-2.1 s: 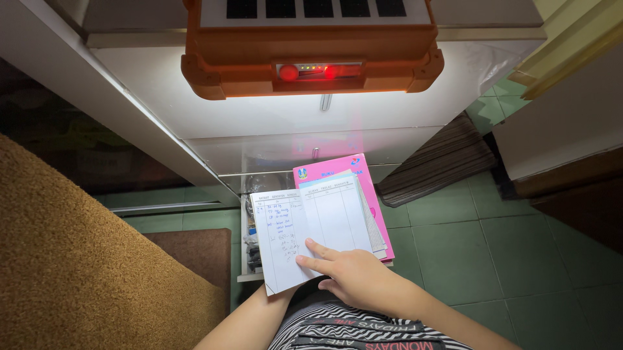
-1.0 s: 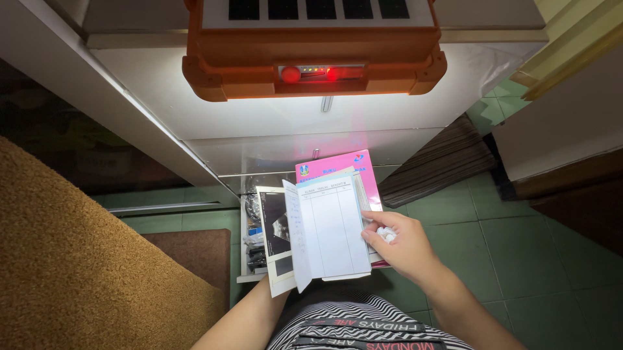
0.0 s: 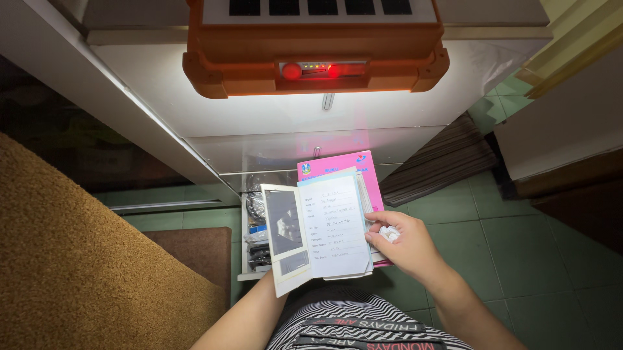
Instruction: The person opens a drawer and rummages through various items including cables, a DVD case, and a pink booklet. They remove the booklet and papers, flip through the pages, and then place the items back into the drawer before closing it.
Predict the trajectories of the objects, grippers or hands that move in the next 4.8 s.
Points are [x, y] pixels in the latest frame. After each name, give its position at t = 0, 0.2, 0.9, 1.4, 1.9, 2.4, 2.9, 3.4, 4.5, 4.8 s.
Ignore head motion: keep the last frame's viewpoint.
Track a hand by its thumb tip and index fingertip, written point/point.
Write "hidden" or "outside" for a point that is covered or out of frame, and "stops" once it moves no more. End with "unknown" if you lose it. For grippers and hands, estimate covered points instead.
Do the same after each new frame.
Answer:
pink booklet: [350, 170] [352, 171] [373, 179] [361, 174] [352, 171] [311, 192] [331, 187] [345, 176] [325, 212] [325, 207]
white and blue medical record booklet: [316, 231] [316, 232] [311, 235] [331, 229] [337, 226] [359, 217] [408, 186] [336, 187] [329, 224] [325, 212]
stack of gray printed papers: [366, 196] [367, 197] [372, 206] [372, 200] [371, 214] [317, 212] [337, 220] [349, 240] [385, 236] [354, 247]
crumpled white paper: [389, 233] [391, 235] [391, 240] [391, 243] [416, 224] [398, 226] [439, 208] [393, 224] [416, 235] [385, 246]
left hand: [303, 209]/[332, 200] [303, 209]/[332, 200] [292, 209]/[321, 200] [311, 218]/[327, 214] [319, 217]/[329, 214] [322, 219]/[326, 218] [314, 228]/[313, 219] [325, 230]/[302, 195] [310, 227]/[307, 209] [315, 227]/[310, 212]
right hand: [369, 237]/[366, 217] [371, 237]/[367, 214] [367, 253]/[356, 238] [370, 248]/[366, 220] [393, 219]/[394, 207] [378, 225]/[377, 220] [418, 201]/[419, 197] [377, 219]/[381, 209] [394, 236]/[392, 235] [365, 245]/[362, 238]

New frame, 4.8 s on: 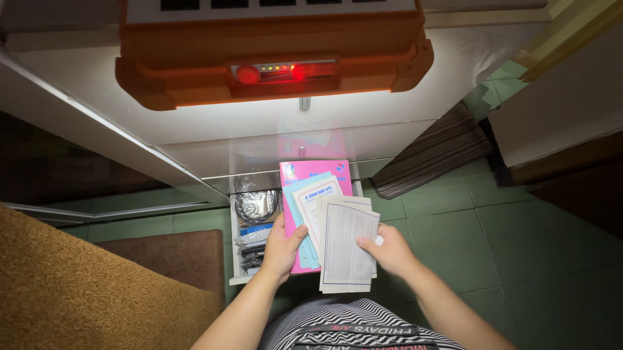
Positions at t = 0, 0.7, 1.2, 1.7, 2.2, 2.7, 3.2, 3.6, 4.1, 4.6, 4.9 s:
pink booklet: [316, 204] [332, 212] [342, 203] [335, 189] [332, 190] [319, 191] [316, 220] [327, 240] [335, 198] stops
white and blue medical record booklet: [316, 209] [339, 230] [346, 203] [342, 199] [328, 198] [329, 200] [313, 222] [322, 239] [330, 196] stops
stack of gray printed papers: [348, 243] [386, 201] [358, 249] [337, 250] [336, 245] [332, 250] [379, 216] [387, 251] [407, 260] [411, 263] [402, 268]
crumpled white paper: [379, 240] [413, 214] [389, 253] [367, 247] [365, 241] [362, 245] [409, 220] [415, 264] [436, 281] hidden hidden
left hand: [307, 226]/[301, 209] [320, 234]/[313, 211] [329, 227]/[319, 205] [321, 229]/[320, 214] [308, 220]/[312, 203] [301, 220]/[312, 217] [305, 227]/[294, 208] [313, 241]/[314, 233] [322, 193]/[318, 189] [321, 187]/[302, 176] [336, 228]/[318, 196]
right hand: [358, 240]/[356, 233] [391, 210]/[389, 208] [372, 247]/[370, 235] [348, 245]/[347, 237] [350, 239]/[352, 226] [343, 246]/[343, 236] [392, 216]/[392, 213] [399, 246]/[391, 242] [418, 258]/[411, 253] [411, 263]/[405, 256] [404, 269]/[398, 261]

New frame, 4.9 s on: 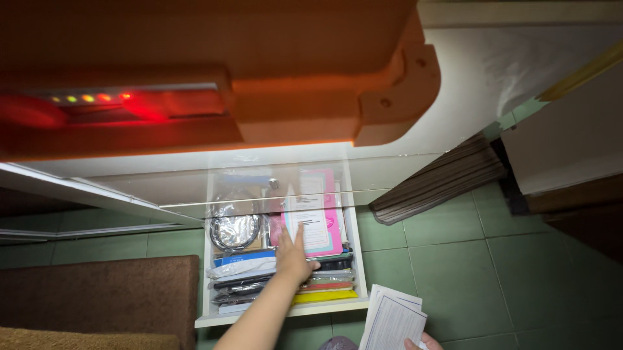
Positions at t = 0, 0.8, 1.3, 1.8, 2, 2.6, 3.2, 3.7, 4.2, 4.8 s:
stack of gray printed papers: [393, 323] [369, 317] [364, 327] [344, 299] [335, 287] [366, 261] [245, 280] [264, 269] [272, 273] outside
coiled black cable in clear bag: [236, 229] [239, 226] [278, 287] [267, 301] [275, 285] [271, 274] [244, 271] [236, 273] [248, 272] [312, 199]
crumpled white paper: hidden hidden hidden [368, 320] [359, 295] [402, 260] hidden hidden [304, 263] hidden
white drawer of documents and packets: [277, 264] [277, 264] [277, 264] [271, 264] [272, 247] [255, 205] stops
left hand: [317, 267]/[299, 226] [236, 237]/[206, 237] [246, 305]/[248, 303] [233, 320]/[241, 303] [241, 295]/[251, 274] [234, 280]/[255, 252] [211, 287]/[218, 267] [216, 285]/[231, 268] [220, 282]/[242, 264] [250, 269]/[261, 245]
right hand: [395, 326]/[389, 312] [380, 318]/[374, 307] [370, 323]/[369, 308] [355, 297]/[352, 290] [345, 280]/[342, 271] [381, 257]/[382, 252] [305, 289]/[305, 289] [302, 293]/[302, 291] [301, 255]/[292, 248] outside

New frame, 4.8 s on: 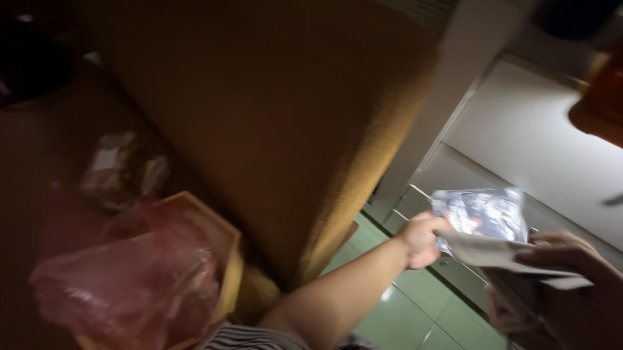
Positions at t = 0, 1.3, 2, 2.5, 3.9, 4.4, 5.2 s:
stack of gray printed papers: [516, 267] [17, 230] [29, 324] hidden hidden hidden hidden
coiled black cable in clear bag: [479, 216] outside outside outside [491, 231] outside outside
white drawer of stationery and small boxes: [545, 160] hidden hidden hidden [524, 164] [562, 204] outside
pink plastic bag: [131, 277] [131, 277] [96, 331] [145, 326] hidden hidden hidden
left hand: [450, 223]/[464, 215] outside outside outside [471, 184]/[489, 169] outside outside
right hand: [525, 269]/[521, 262] [60, 226]/[27, 203] [77, 324]/[46, 331] [21, 312]/[21, 305] outside outside outside

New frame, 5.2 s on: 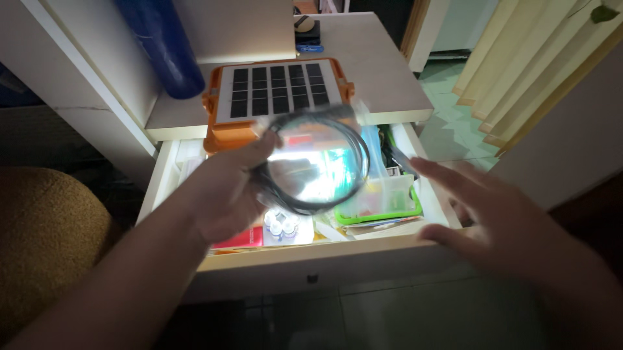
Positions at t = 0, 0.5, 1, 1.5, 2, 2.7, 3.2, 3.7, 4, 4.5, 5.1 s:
coiled black cable in clear bag: [311, 160] [452, 138] [386, 181] [306, 211] [369, 153] [366, 164] [362, 166] [365, 171] [360, 182] [362, 178] [368, 180]
left hand: [269, 134]/[293, 142] [321, 200]/[316, 194] [299, 229]/[292, 241] [271, 193]/[245, 191] [334, 199]/[315, 146] [295, 200]/[318, 165] [296, 199]/[323, 167] [330, 196]/[328, 158] [329, 211]/[328, 179] [339, 210]/[336, 170] [323, 207]/[329, 201]
right hand: [424, 236]/[422, 167] [504, 157]/[484, 153] [437, 173]/[428, 174] [367, 213]/[347, 197] [410, 177]/[400, 162] [381, 190]/[365, 153] [371, 188]/[356, 153] [376, 195]/[364, 140] [374, 218]/[353, 159] [423, 294]/[394, 251] [371, 160]/[375, 138]

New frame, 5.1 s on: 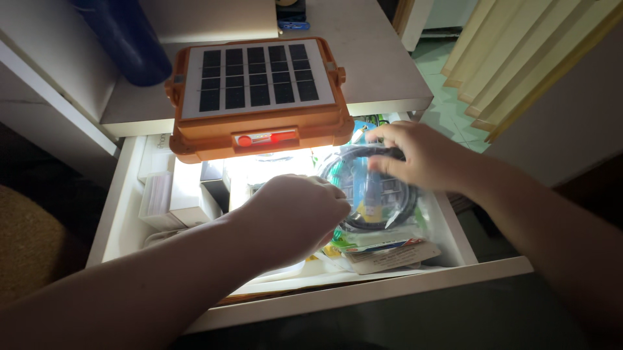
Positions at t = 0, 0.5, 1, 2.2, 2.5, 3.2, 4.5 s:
coiled black cable in clear bag: [368, 188] [473, 142] [243, 208] [260, 250] [267, 234] [271, 271] [245, 288]
white drawer of stationery and small boxes: [292, 222] [292, 222] [298, 241] [295, 182] [298, 185] [294, 192] [294, 192]
orange solar lamp: [259, 95] [259, 95] [259, 95] [259, 95] [265, 111] [284, 135] [285, 138]
left hand: [322, 225]/[328, 217] [315, 202]/[330, 193] [213, 189]/[215, 188] [219, 247]/[223, 226] [239, 228]/[239, 211] [242, 256]/[255, 246] [203, 280]/[218, 273]
right hand: [370, 167]/[372, 140] [496, 109]/[486, 119] [377, 291]/[356, 191] [338, 167]/[416, 103] [329, 163]/[321, 102] [348, 173]/[346, 136] [384, 238]/[386, 229]

